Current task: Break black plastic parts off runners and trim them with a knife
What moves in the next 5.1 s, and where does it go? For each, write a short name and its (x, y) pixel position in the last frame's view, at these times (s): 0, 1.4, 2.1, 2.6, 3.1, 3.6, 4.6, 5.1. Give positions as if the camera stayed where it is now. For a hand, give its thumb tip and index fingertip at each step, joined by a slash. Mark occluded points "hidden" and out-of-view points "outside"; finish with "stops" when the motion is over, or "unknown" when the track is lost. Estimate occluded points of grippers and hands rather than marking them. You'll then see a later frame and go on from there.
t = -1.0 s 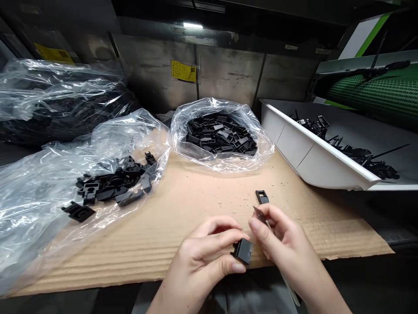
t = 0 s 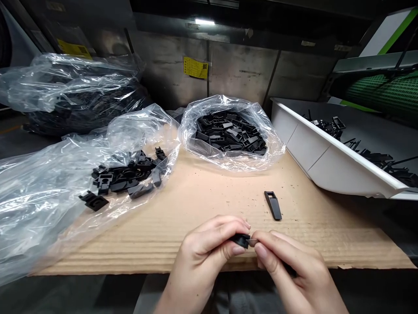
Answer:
white utility knife: (278, 257) (273, 253) (268, 246) (281, 254) (279, 259) (277, 264) (297, 268) (284, 256)
black plastic buckle base: (240, 240) (239, 236) (241, 239) (246, 252) (251, 256) (251, 260) (243, 250) (252, 253)
left hand: (242, 244)/(255, 236) (245, 240)/(256, 236) (248, 244)/(256, 251) (237, 252)/(256, 243) (238, 256)/(255, 251) (243, 259)/(257, 252) (248, 255)/(254, 244) (232, 252)/(251, 243)
right hand: (259, 251)/(243, 248) (269, 259)/(252, 236) (267, 248)/(258, 233) (279, 254)/(271, 264) (274, 258)/(268, 271) (266, 257)/(278, 289) (275, 244)/(275, 263) (286, 269)/(269, 244)

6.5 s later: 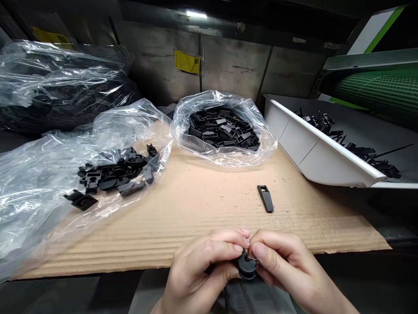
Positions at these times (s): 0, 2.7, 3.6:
white utility knife: (256, 258) hidden (283, 250)
black plastic buckle base: (246, 265) (233, 222) (235, 228)
left hand: (241, 270)/(252, 261) (225, 240)/(241, 228) (230, 226)/(235, 215)

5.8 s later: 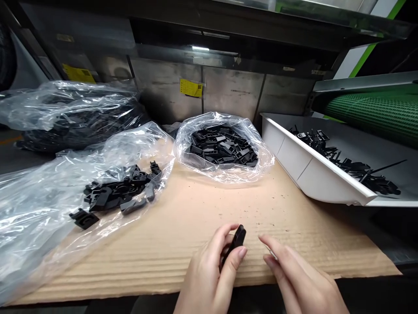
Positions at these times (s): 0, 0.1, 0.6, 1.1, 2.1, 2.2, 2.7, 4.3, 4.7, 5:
white utility knife: (274, 256) (268, 248) (279, 261) (290, 263) (290, 270) (303, 275) (324, 260) (279, 266) (269, 264) (272, 243)
flat black plastic lever: (235, 242) (237, 243) (243, 239) (244, 241) (236, 254) (236, 255) (237, 256) (243, 249) (246, 251) (249, 257)
left hand: (239, 249)/(242, 226) (239, 252)/(245, 233) (240, 256)/(246, 233) (238, 258)/(246, 235) (228, 240)/(230, 260) (228, 241)/(230, 262) (230, 244)/(233, 268) (251, 252)/(255, 248) (252, 251)/(261, 257) (252, 258)/(261, 263)
right hand: (266, 266)/(256, 234) (263, 262)/(255, 232) (261, 257)/(251, 245) (268, 242)/(260, 236) (278, 274)/(257, 255) (278, 274)/(257, 258) (277, 278)/(254, 259) (280, 273)/(263, 249) (271, 270)/(258, 263) (275, 251)/(265, 249)

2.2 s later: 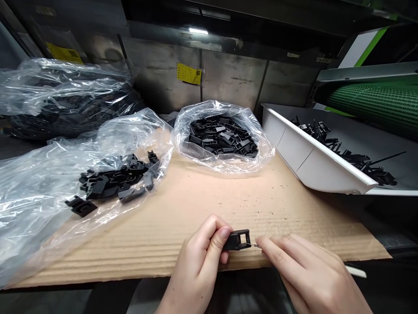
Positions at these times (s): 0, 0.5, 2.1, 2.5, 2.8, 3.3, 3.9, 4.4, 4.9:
white utility knife: (300, 258) (322, 243) (278, 250) (268, 248) (271, 229) (269, 235) (279, 242) (282, 251) (281, 251)
flat black plastic lever: (236, 241) (236, 241) (243, 234) (245, 236) (248, 241) (251, 243) (240, 229) (245, 237) (244, 234)
left hand: (228, 227)/(230, 247) (229, 230)/(232, 253) (250, 237)/(254, 233) (251, 236)/(260, 242) (251, 243)/(260, 247) (252, 243)/(260, 253) (238, 229)/(253, 230) (245, 240)/(266, 230) (244, 237)/(263, 229)
right hand: (276, 257)/(255, 243) (275, 260)/(253, 244) (278, 256)/(262, 235) (269, 254)/(257, 247) (273, 237)/(263, 235) (270, 241)/(261, 244) (279, 250)/(266, 243) (261, 237)/(250, 243) (266, 247)/(261, 261)

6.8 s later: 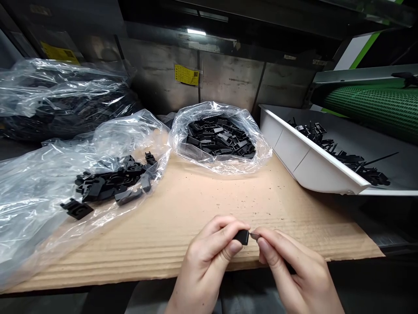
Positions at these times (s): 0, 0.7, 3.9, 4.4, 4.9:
white utility knife: (263, 241) (259, 249) outside outside (271, 213)
black plastic runner: hidden hidden (401, 71) (399, 54) (237, 221)
right hand: (261, 248)/(249, 241) (259, 254)/(247, 254) (414, 46)/outside outside (240, 216)/(233, 221)

